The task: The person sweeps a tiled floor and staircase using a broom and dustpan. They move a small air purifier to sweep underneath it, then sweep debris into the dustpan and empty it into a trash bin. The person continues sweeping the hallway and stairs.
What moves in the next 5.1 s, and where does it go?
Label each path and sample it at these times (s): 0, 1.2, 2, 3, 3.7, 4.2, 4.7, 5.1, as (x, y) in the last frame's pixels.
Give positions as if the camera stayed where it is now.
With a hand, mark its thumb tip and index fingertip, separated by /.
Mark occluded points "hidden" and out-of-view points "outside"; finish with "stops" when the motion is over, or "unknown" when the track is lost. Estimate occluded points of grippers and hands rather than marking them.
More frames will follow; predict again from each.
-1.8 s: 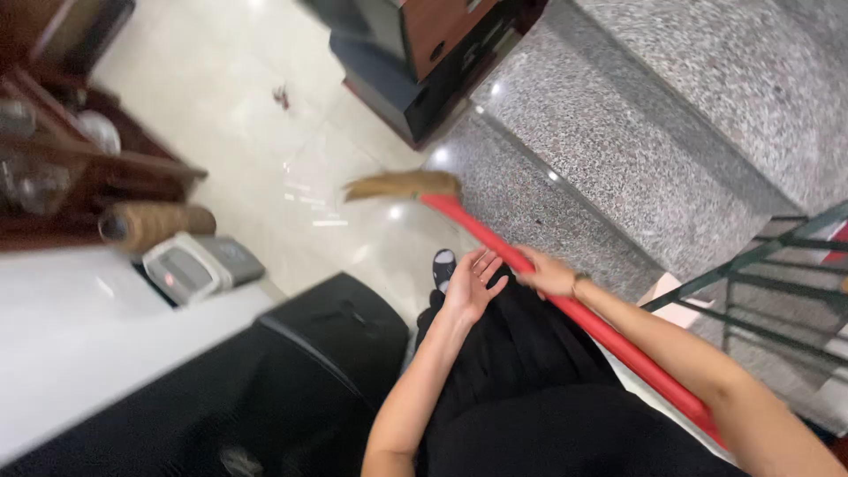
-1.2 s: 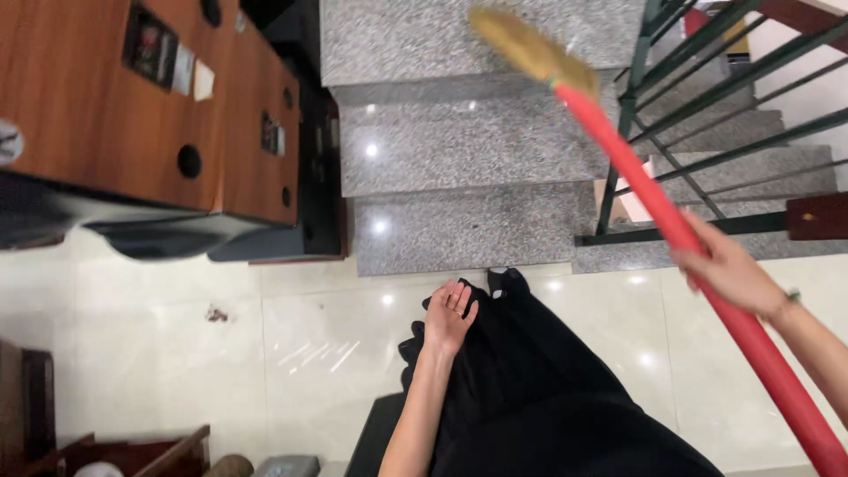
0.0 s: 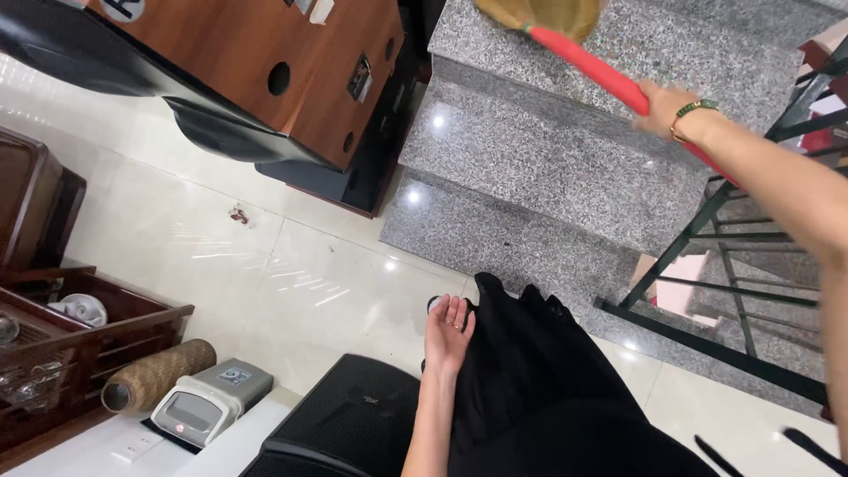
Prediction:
red-handled straw broom: (603, 76) (649, 241) (519, 189) (493, 275) outside (781, 27) outside outside
left hand: (443, 303)/(447, 298) (432, 302)/(439, 297) (420, 309)/(427, 302) (436, 299)/(442, 294) (490, 283)/(493, 280) (486, 285)/(488, 281) (482, 286)/(486, 281) (462, 294)/(465, 289)
right hand: (630, 127)/(636, 98) (662, 311)/(677, 284) (533, 240)/(539, 200) (515, 318)/(511, 278) (811, 208)/(838, 181) (757, 32)/(770, 13) outside (681, 21)/(683, 10)

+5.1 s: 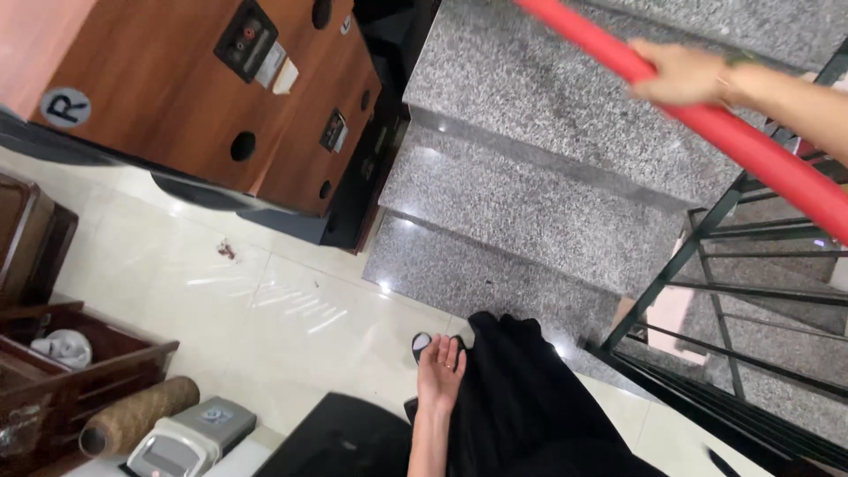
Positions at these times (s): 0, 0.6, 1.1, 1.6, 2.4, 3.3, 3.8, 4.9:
red-handled straw broom: (616, 56) (705, 196) (578, 219) (534, 145) (629, 339) (459, 282) (496, 387) (476, 335)
left hand: (434, 343)/(437, 337) (438, 322)/(446, 317) (426, 337)/(432, 331) (401, 359)/(406, 353) (410, 351)/(420, 344) (384, 367)/(391, 359) (403, 362)/(408, 359) (404, 388)/(411, 377)
right hand: (628, 94)/(630, 82) (738, 291)/(752, 257) (567, 268)/(579, 226) (532, 186)/(528, 141) (629, 400)/(631, 369) (457, 323)/(460, 282) (530, 468)/(533, 416) (476, 363)/(475, 328)

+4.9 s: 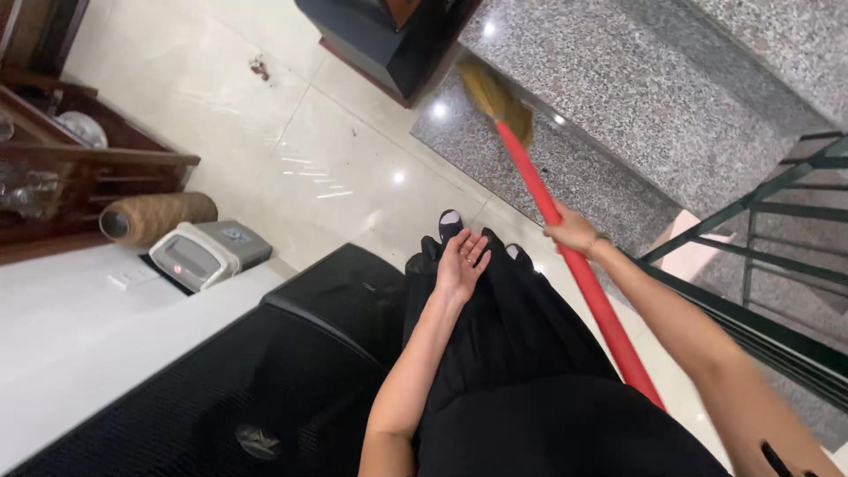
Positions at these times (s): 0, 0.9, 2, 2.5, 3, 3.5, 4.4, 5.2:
red-handled straw broom: (546, 205) (668, 331) (447, 223) (553, 366) (566, 365) (450, 256) (465, 226) (440, 45)
left hand: (463, 237)/(469, 230) (506, 270)/(509, 266) (428, 219)/(434, 216) (466, 233)/(470, 234) (452, 231)/(458, 232) (438, 241)/(446, 240) (428, 212)/(437, 209) (401, 142)/(413, 137)
right hand: (539, 232)/(544, 200) (645, 370)/(658, 351) (447, 263)/(450, 236) (551, 471)/(569, 437) (543, 399)/(563, 389) (468, 303)/(471, 277) (501, 277)/(484, 256) (456, 76)/(443, 82)

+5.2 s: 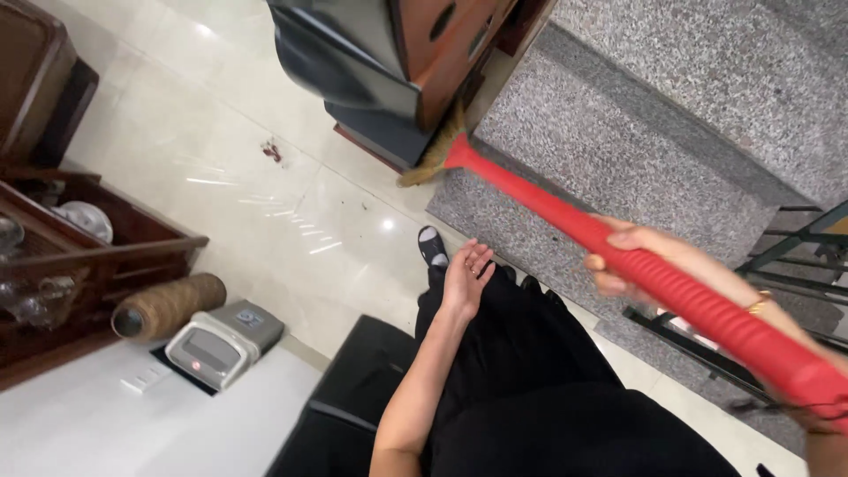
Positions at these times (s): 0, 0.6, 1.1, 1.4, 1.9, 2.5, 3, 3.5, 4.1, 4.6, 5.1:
red-handled straw broom: (563, 216) (522, 61) (477, 144) (472, 187) (517, 67) (444, 188) (481, 136) (504, 108) outside outside (523, 46)
left hand: (471, 251)/(476, 241) (427, 209)/(435, 205) (404, 218)/(413, 212) (413, 214)/(424, 209) (412, 224)/(420, 218) (399, 211)/(407, 208) (462, 176)/(483, 192) (477, 108)/(478, 71) outside unknown
right hand: (589, 249)/(560, 240) (516, 94)/(537, 81) (464, 178)/(469, 180) (482, 198)/(482, 198) (495, 106)/(523, 87) (440, 212)/(445, 215) (456, 205)/(482, 191) (492, 171)/(492, 178) (524, 54)/(553, 40) outside (483, 111)/(486, 108)

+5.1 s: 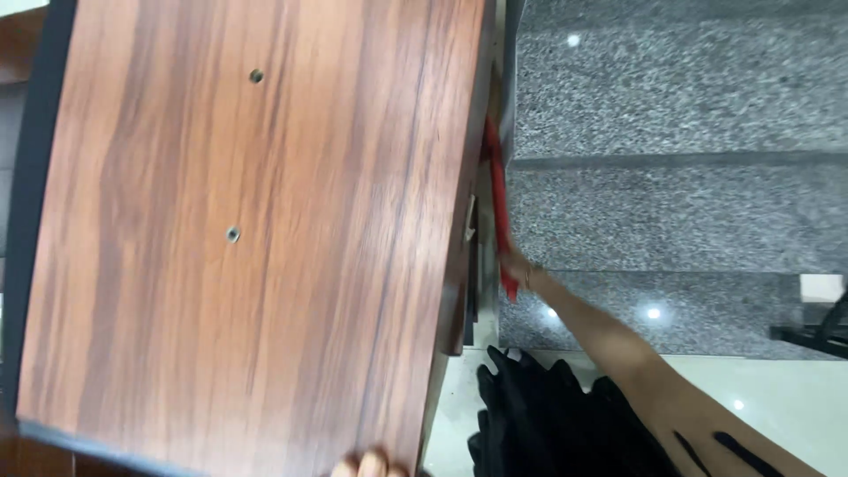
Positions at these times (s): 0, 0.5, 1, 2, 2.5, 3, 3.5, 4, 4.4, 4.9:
red-handled straw broom: (498, 186) (518, 380) (572, 379) outside outside outside outside (574, 466) (597, 449) (495, 446)
right hand: (499, 261)/(498, 252) (561, 447)/(563, 408) (639, 432)/(620, 381) outside outside outside outside/(627, 456) (642, 430)/(594, 421) (617, 417)/(580, 409) (521, 413)/(484, 412)

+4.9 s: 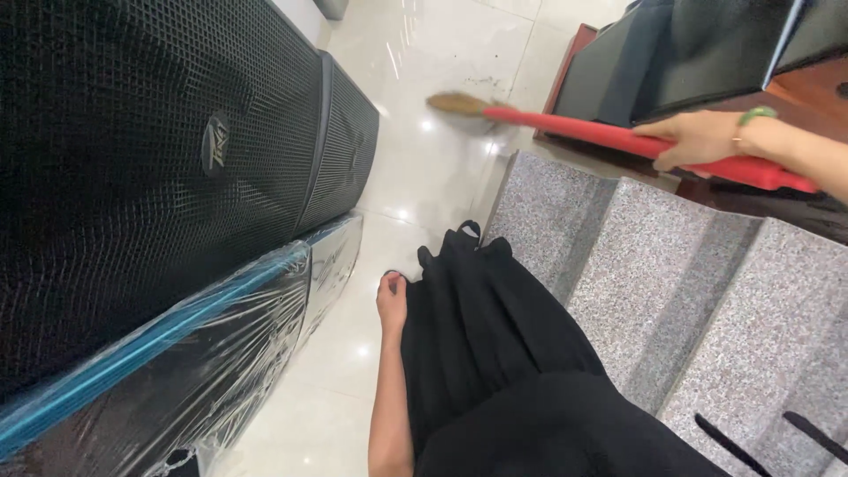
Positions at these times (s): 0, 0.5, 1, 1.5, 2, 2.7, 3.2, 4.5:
red-handled straw broom: (590, 131) (580, 92) (581, 164) (553, 168) (492, 158) (466, 79) (475, 29) (540, 54)
left hand: (400, 279)/(398, 275) (406, 270)/(402, 266) (414, 243)/(411, 238) (409, 194)/(407, 190) (398, 199)/(396, 195) (390, 185)/(386, 183) (401, 109)/(398, 108) outside
right hand: (653, 167)/(629, 130) (631, 123)/(616, 97) (646, 233)/(626, 186) (575, 224)/(573, 198) (528, 222)/(530, 189) (490, 163)/(497, 129) (504, 82)/(510, 72) (450, 68)/(487, 90)

